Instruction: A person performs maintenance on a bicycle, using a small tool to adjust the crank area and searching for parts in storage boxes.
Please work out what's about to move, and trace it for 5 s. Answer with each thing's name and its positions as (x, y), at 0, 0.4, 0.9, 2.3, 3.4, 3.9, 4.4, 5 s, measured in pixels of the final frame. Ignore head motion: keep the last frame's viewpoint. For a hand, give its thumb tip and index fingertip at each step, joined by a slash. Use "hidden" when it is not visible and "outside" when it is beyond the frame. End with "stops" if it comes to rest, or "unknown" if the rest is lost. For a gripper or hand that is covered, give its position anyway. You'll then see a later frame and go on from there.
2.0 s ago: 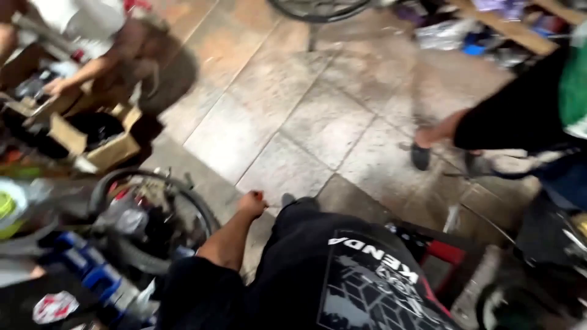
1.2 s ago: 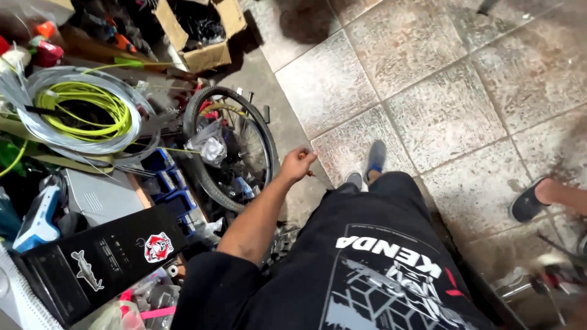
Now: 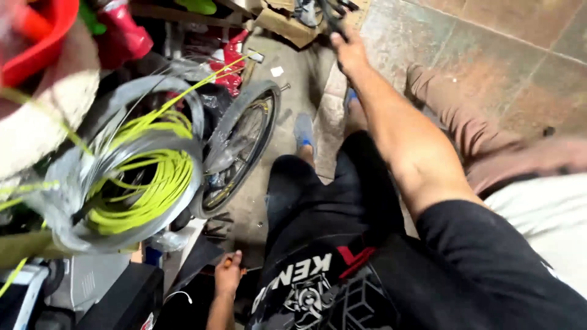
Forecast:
orange T-handle hex key: (237, 269) (275, 228) (294, 173) (286, 147) (296, 14) (292, 22) (276, 12) outside
small cardboard box of black cable locks: (298, 16) (298, 16) (298, 16) (298, 16) outside outside outside outside
left hand: (239, 250)/(241, 257) (280, 213)/(281, 220) (299, 157)/(295, 160) (288, 128)/(286, 133) outside/(271, 3) (293, 16)/(281, 20) (282, 3)/(281, 12) outside
right hand: (335, 33)/(338, 26) (383, 33)/(381, 38) (512, 10)/(505, 12) outside outside outside outside outside

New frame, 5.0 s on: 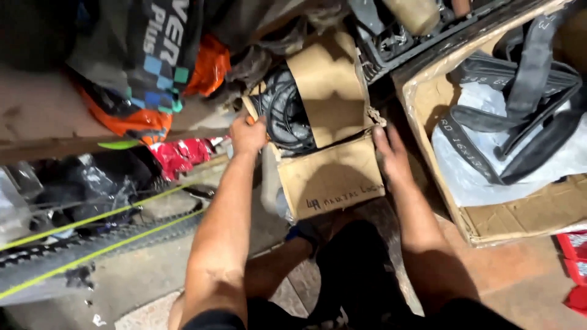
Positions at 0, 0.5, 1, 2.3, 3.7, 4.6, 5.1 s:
orange T-handle hex key: (252, 122) (225, 194) (247, 243) outside outside outside hidden
small cardboard box of black cable locks: (316, 124) (314, 100) (292, 101) hidden hidden hidden hidden
left hand: (265, 115)/(257, 108) (237, 164)/(233, 161) (257, 208)/(258, 203) outside/(540, 318) outside outside unknown
right hand: (373, 126)/(380, 119) (317, 165)/(317, 129) (284, 116)/(273, 80) outside outside unknown

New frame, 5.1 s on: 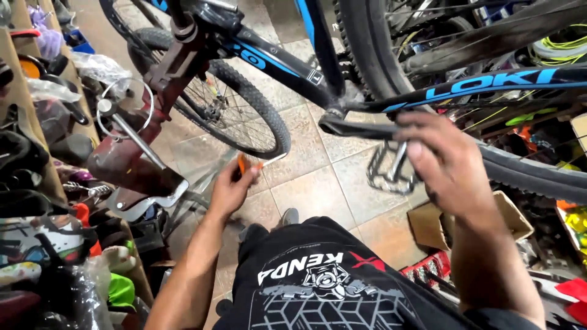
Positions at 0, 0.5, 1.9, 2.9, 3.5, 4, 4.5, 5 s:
orange T-handle hex key: (249, 165) (293, 95) (366, 148) (368, 154) (358, 162) (360, 163) (369, 162) (369, 159)
black bicycle crank arm with metal pedal: (369, 136) (353, 155) (309, 141) (309, 141) (309, 141) (305, 136) (293, 136) (303, 139)
left hand: (255, 169)/(251, 174) (300, 102)/(290, 102) (357, 153)/(363, 139) (362, 145)/(357, 146) (355, 144)/(356, 147) (342, 140)/(339, 150) (319, 147)/(310, 142) (316, 149)/(311, 142)
right hand: (411, 146)/(394, 137) (375, 178)/(380, 174) (369, 165)/(378, 149) (380, 148)/(371, 146) (376, 138)/(363, 149) (346, 155)/(357, 137) (354, 156)/(355, 143) (361, 144)/(353, 147)

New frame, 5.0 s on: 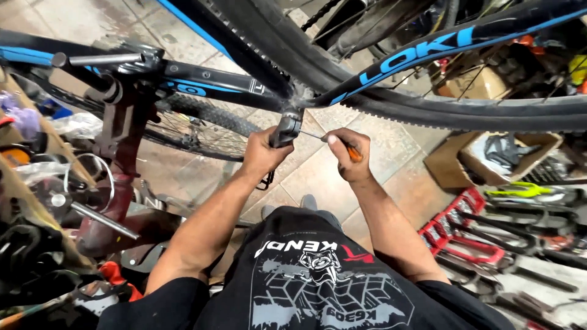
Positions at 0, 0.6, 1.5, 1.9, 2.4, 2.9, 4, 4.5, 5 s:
orange T-handle hex key: (343, 147) (349, 139) (387, 153) (362, 142) (348, 138) (327, 135) (319, 136) (330, 135) (332, 132)
black bicycle crank arm with metal pedal: (282, 138) (294, 133) (234, 109) (225, 109) (232, 104) (280, 120) (271, 122) (261, 124) (283, 135)
left hand: (295, 147)/(287, 141) (300, 145)/(288, 142) (274, 129)/(272, 129) (255, 113)/(229, 111) (276, 120)/(251, 115) (328, 132)/(306, 112) (322, 126)/(299, 117) (314, 129)/(294, 118) (320, 142)/(300, 122)
right hand: (330, 135)/(324, 139) (335, 131)/(333, 140) (371, 153)/(368, 145) (348, 141)/(344, 133) (336, 139)/(331, 130) (321, 141)/(320, 134) (309, 135)/(303, 135) (324, 126)/(319, 142) (317, 119)/(314, 134)

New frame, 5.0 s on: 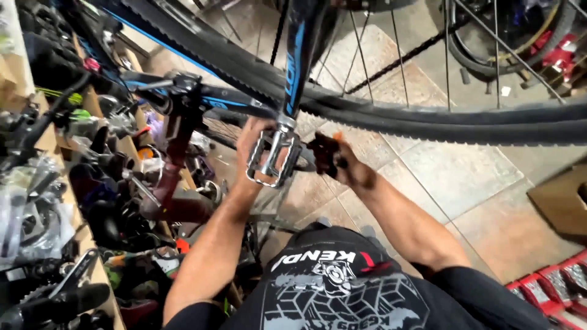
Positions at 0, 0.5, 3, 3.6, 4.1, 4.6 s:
orange T-handle hex key: (332, 142) (319, 145) (305, 221) (297, 263) outside (275, 283)
black bicycle crank arm with metal pedal: (279, 142) (270, 136) hidden hidden hidden (347, 124)
left hand: (286, 148)/(275, 130) (287, 137)/(277, 126) (314, 219)/(307, 211) (303, 258)/(299, 250) outside (282, 277)/(281, 274)
right hand: (317, 130)/(314, 144) (309, 142)/(308, 141) unknown

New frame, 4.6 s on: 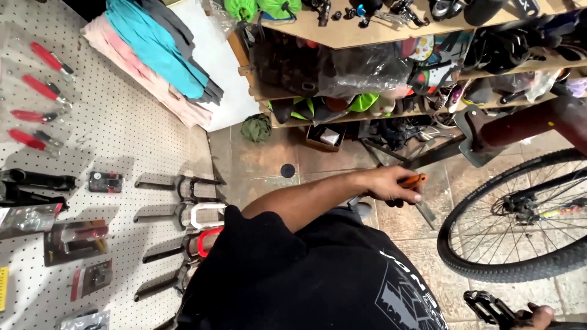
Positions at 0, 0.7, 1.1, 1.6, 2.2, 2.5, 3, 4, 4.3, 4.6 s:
orange T-handle hex key: (414, 183) (527, 236) outside outside outside outside outside outside outside outside
black bicycle crank arm with metal pedal: (504, 314) outside outside outside (535, 326) (529, 325) (522, 320) (528, 309) (526, 306) (526, 304)
left hand: (421, 196)/(416, 192) (534, 250)/(529, 248) outside outside outside outside outside outside outside outside
right hand: (528, 269)/(545, 250) (520, 304)/(504, 303) (516, 297)/(504, 299) (519, 295)/(506, 293) (526, 291)/(513, 289) (520, 289)/(510, 288) (515, 287)/(505, 286) (522, 278)/(511, 275) stops

